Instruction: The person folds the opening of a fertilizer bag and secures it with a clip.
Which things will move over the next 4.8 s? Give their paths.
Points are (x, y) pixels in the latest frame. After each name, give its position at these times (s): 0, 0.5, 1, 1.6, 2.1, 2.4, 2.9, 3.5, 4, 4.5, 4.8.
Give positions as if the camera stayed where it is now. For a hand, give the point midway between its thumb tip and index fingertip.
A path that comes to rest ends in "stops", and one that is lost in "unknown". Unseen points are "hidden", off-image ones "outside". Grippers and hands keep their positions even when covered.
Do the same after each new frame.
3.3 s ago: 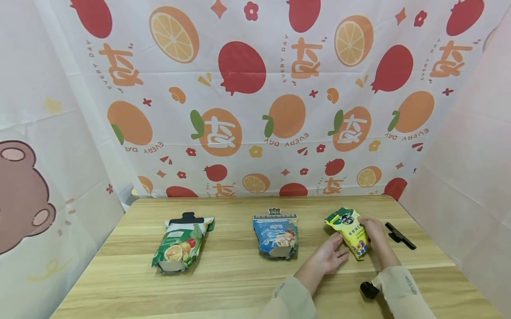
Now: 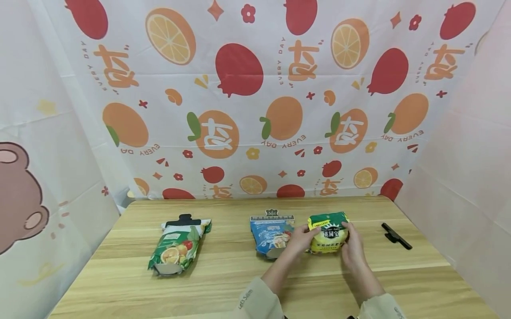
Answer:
yellow and green fertilizer bag: (328, 233) (326, 234) (324, 235) (322, 239) (324, 241) stops
right hand: (330, 221) (328, 220) (321, 224) (312, 230) (312, 231) (312, 231) (314, 232) (316, 233) (319, 233) stops

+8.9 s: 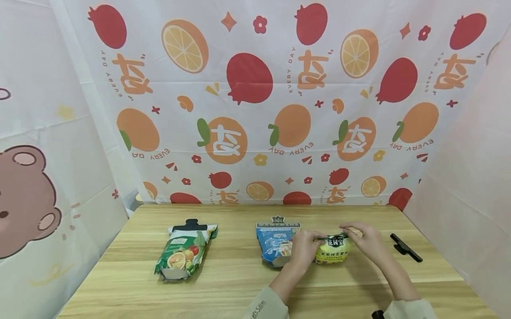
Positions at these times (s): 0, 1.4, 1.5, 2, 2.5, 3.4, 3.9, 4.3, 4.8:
black bag clip: (406, 248) (394, 236) (395, 239) (397, 241) (400, 243) stops
right hand: (330, 231) (377, 235) (379, 239) (383, 245) (389, 248) (393, 240) unknown

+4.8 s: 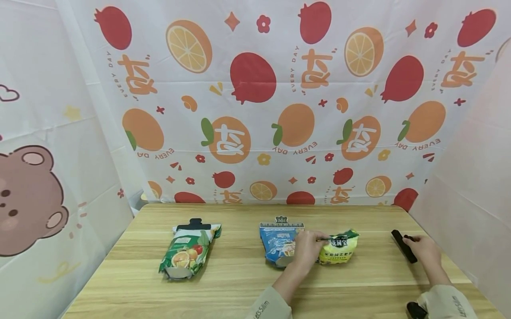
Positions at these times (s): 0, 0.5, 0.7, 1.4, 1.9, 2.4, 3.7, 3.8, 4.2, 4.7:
black bag clip: (404, 246) (392, 233) (382, 225) (356, 219) (346, 223) (342, 227) (341, 228) (339, 229) (337, 232) (334, 235)
right hand: (396, 240) (383, 227) (374, 220) (347, 218) (339, 223) (335, 226) (335, 228) (333, 229) (330, 232) (326, 234)

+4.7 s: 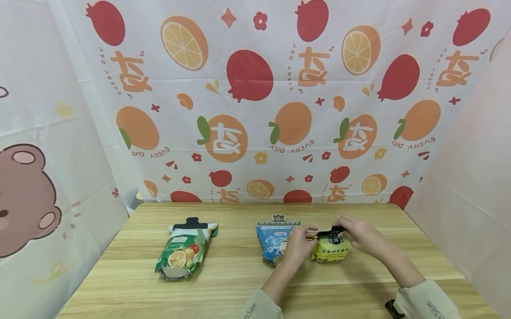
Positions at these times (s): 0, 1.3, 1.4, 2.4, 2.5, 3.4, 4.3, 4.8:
yellow and green fertilizer bag: (331, 249) (333, 249) (333, 249) (335, 246) (335, 246) (349, 244) (353, 242) (363, 244)
black bag clip: (331, 233) (335, 234) (335, 234) (334, 231) (334, 232) (346, 229) (346, 222) (353, 225)
left hand: (307, 238) (306, 238) (306, 238) (308, 247) (308, 247) (322, 249) (328, 250) (340, 256)
right hand: (323, 232) (332, 229) (335, 230) (328, 245) (329, 244) (342, 244) (348, 242) (358, 241)

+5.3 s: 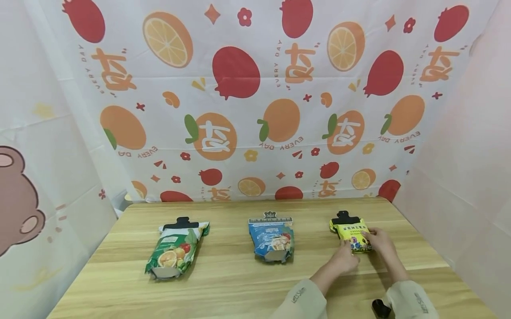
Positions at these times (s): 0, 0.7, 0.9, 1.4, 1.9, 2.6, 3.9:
right hand: (354, 232) (355, 231) (355, 231) (349, 215) (301, 180) (269, 183) (265, 186)

